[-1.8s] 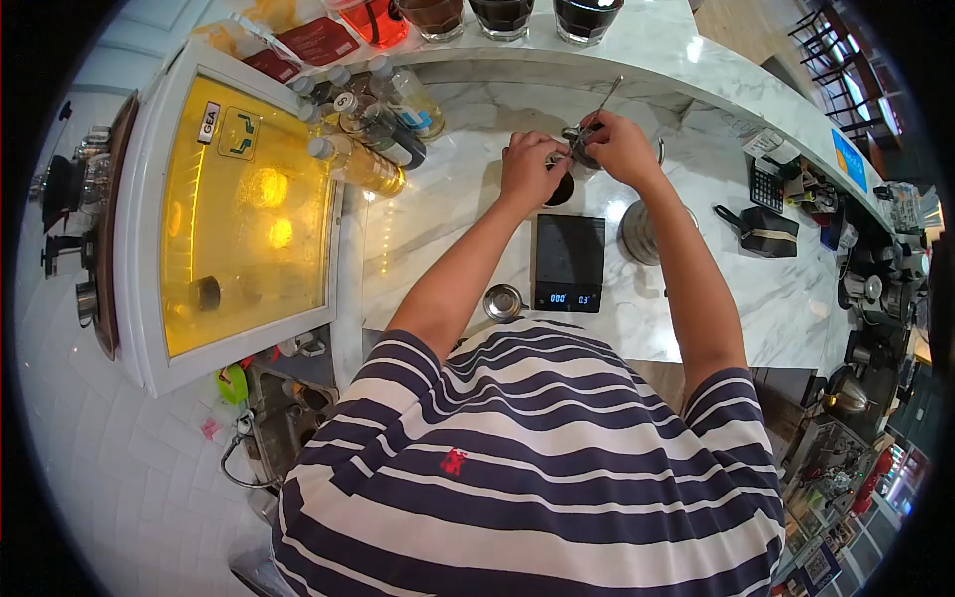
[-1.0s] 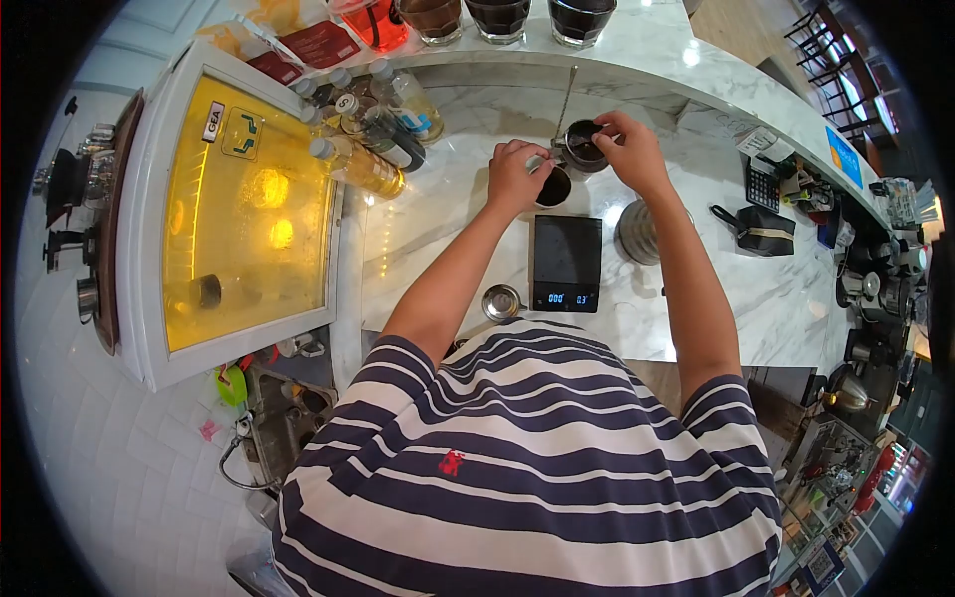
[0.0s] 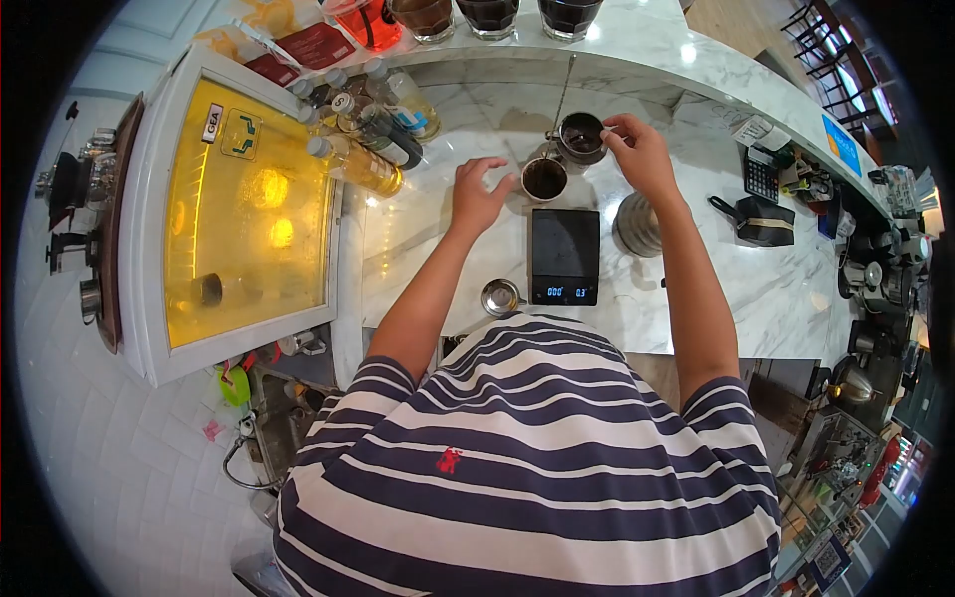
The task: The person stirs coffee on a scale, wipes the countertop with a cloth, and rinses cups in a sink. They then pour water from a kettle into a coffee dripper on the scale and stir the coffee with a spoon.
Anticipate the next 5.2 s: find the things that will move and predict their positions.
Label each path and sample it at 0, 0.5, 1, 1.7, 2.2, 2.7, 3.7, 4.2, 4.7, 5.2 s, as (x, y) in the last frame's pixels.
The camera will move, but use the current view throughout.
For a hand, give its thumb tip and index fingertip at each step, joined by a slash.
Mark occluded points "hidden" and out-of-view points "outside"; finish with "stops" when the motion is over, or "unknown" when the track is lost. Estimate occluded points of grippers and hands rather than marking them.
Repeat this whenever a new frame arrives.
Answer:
left hand: (511, 179)/(502, 164) (496, 310)/(488, 281) (540, 285)/(515, 250) (539, 282)/(513, 254) (541, 287)/(510, 254) (541, 287)/(513, 252) (532, 297)/(504, 262) (521, 339)/(493, 297) (482, 409)/(438, 387) (451, 484)/(413, 476)
right hand: (604, 134)/(605, 125) (615, 270)/(616, 261) (611, 298)/(613, 289) (617, 288)/(616, 283) (609, 281)/(609, 276) (602, 285)/(602, 281) (612, 287)/(612, 275) (618, 310)/(618, 297) (560, 351)/(558, 337) (452, 436)/(446, 425)

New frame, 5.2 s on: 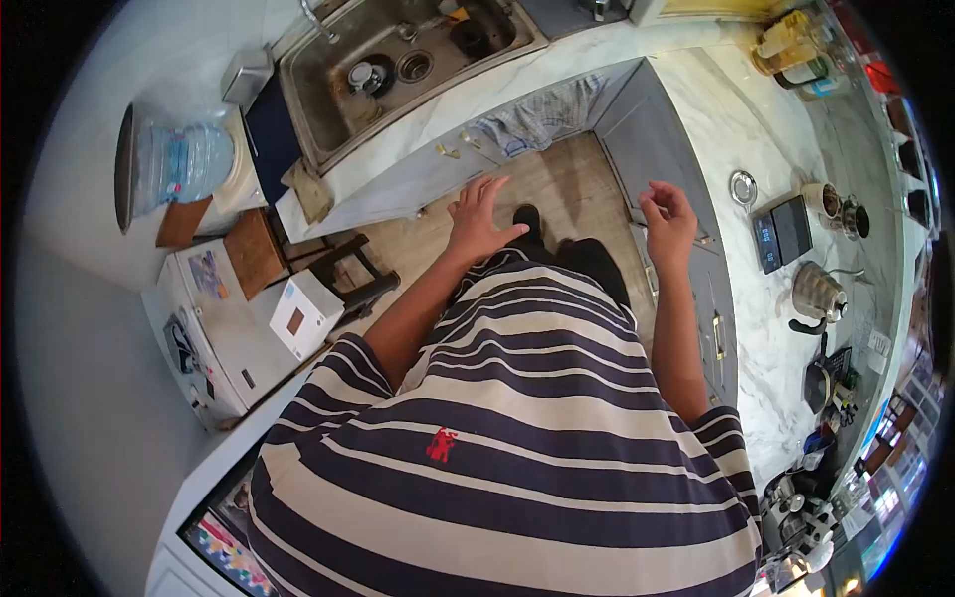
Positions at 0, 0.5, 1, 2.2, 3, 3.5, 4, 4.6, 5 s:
brown cleaning cloth: (307, 190) (307, 190) (307, 190) (301, 187) (476, 308) (632, 355) (757, 310) (742, 294) (775, 300)
left hand: (524, 231)/(505, 179) (452, 277)/(416, 244) (336, 274)/(310, 255) (296, 271)/(280, 253) (401, 284)/(392, 252) (548, 292)/(558, 259) (700, 217)/(719, 193) (731, 150)/(744, 134) (734, 151)/(748, 135)
right hand: (643, 197)/(649, 185) (526, 203)/(526, 188) (349, 208)/(347, 194) (308, 197)/(298, 176) (485, 330)/(496, 312) (632, 374)/(653, 369) (760, 323)/(778, 331) (732, 302)/(754, 295) (772, 294)/(787, 304)

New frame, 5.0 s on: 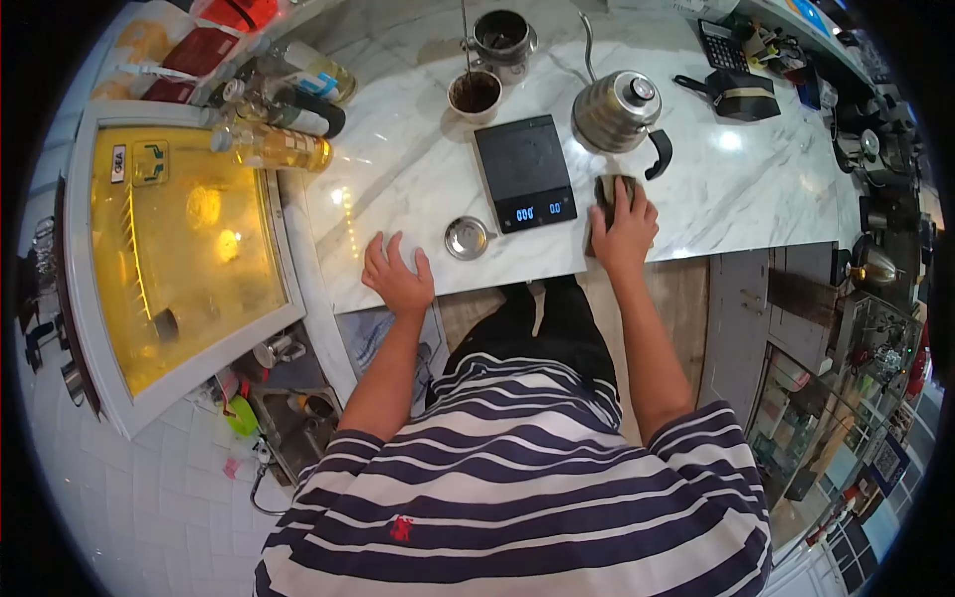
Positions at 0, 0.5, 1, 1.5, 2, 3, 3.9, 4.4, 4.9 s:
brown cleaning cloth: (612, 197) (623, 213) (625, 219) (586, 192) (521, 204) (558, 295) (520, 444) (466, 510) (412, 534)
left hand: (418, 250)/(398, 230) (417, 252)/(398, 233) (417, 253)/(396, 235) (417, 253)/(396, 234) (418, 253)/(396, 235) (425, 309)/(405, 298) (504, 484)/(485, 487) (480, 535)/(467, 536) (456, 551)/(446, 554)
right hand: (602, 208)/(620, 181) (621, 228)/(636, 200) (621, 234)/(631, 206) (588, 197)/(595, 167) (520, 205)/(514, 178) (554, 293)/(545, 265) (522, 457)/(496, 453) (467, 523)/(444, 522) (418, 544)/(402, 545)

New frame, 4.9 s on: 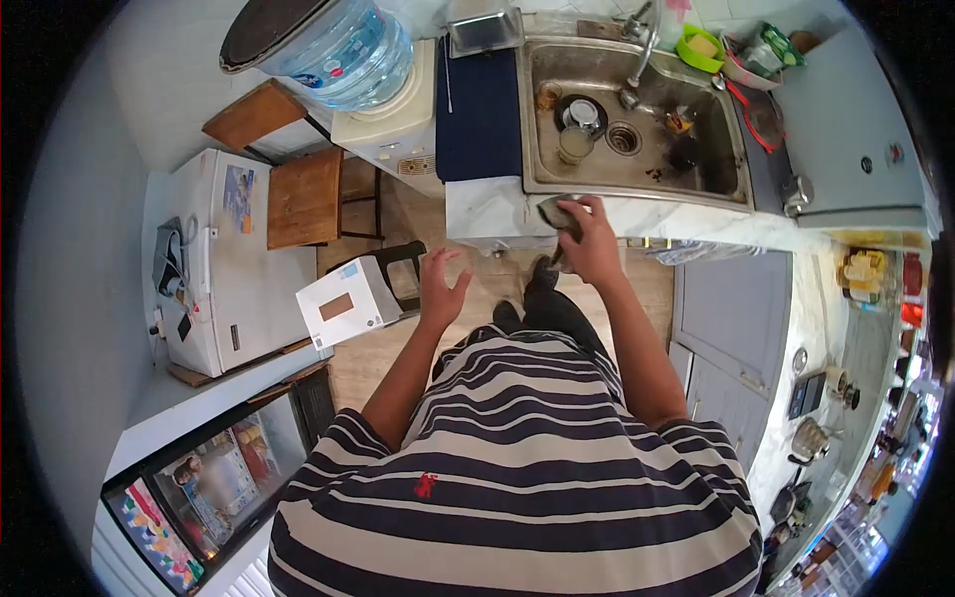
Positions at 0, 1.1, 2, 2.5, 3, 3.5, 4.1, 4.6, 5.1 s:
brown cleaning cloth: (561, 221) (542, 201) stops
small glass cup with handle: (548, 99) (548, 99) (548, 99) (552, 95) (553, 90) (576, 85) (607, 107) (633, 126) (641, 160)
left hand: (468, 273)/(457, 252) (461, 172)/(449, 160) (461, 154)/(450, 142) (454, 153)/(443, 141) (460, 151)/(450, 139) (463, 153)/(451, 142) (487, 174)/(475, 159) (513, 191)/(503, 175) (516, 197)/(511, 176)
right hand: (565, 235)/(564, 204) (563, 134)/(569, 123) (547, 110)/(551, 119) (546, 108)/(549, 115) (553, 99)/(557, 103) (583, 104)/(584, 103) (617, 127)/(621, 126) (635, 141)/(625, 148) (645, 180)/(633, 188)

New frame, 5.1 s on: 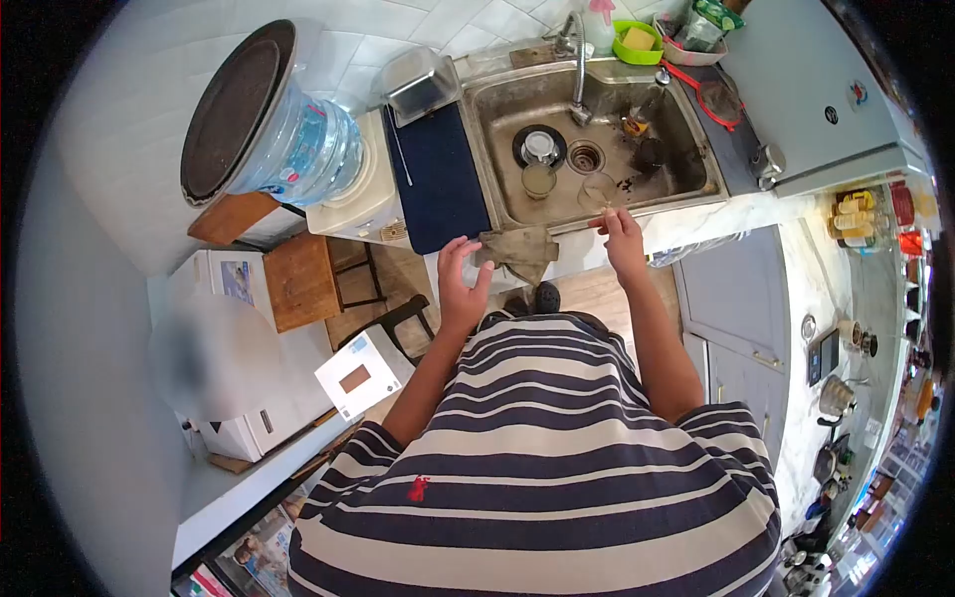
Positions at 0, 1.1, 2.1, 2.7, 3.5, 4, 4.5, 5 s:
small glass cup with handle: (598, 193) (761, 375) (836, 374) (834, 359) stops
left hand: (487, 265)/(477, 247) (709, 349)/(713, 332) (825, 331)/(831, 321) (830, 330)/(835, 320) stops
right hand: (608, 210)/(598, 220) (754, 397)/(741, 395) (833, 385)/(825, 383) (834, 371)/(829, 369) (832, 369)/(825, 367) (830, 369)/(824, 366) (851, 379)/(848, 377) (871, 352)/(884, 351)

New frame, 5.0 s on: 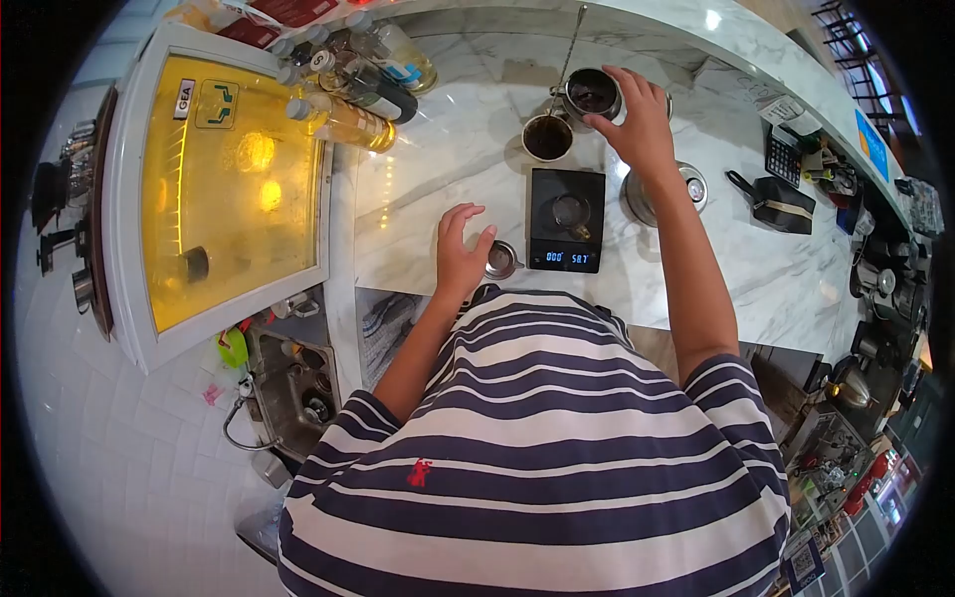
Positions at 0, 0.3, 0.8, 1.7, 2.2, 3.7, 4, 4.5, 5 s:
metal phin coffee dripper: (591, 93) (592, 93) (605, 96) (573, 205) stops
steel gooseneck kettle: (664, 194) (664, 194) (664, 194) (664, 194) (664, 194) (664, 194) (668, 196) (706, 243) (694, 302)
left hand: (490, 230)/(480, 210) (487, 229)/(477, 210) (486, 233)/(477, 212) (480, 245)/(469, 224) (478, 247)/(467, 227) (505, 263)/(495, 240) (523, 272)/(510, 251) (526, 256)/(510, 235) (529, 224)/(516, 197)
right hand: (593, 113)/(607, 68) (587, 112)/(597, 65) (596, 112)/(617, 70) (568, 231)/(589, 187) (569, 234)/(587, 191) (679, 235)/(707, 228) (688, 227)/(681, 239) (747, 281)/(753, 278) (717, 337)/(738, 318)

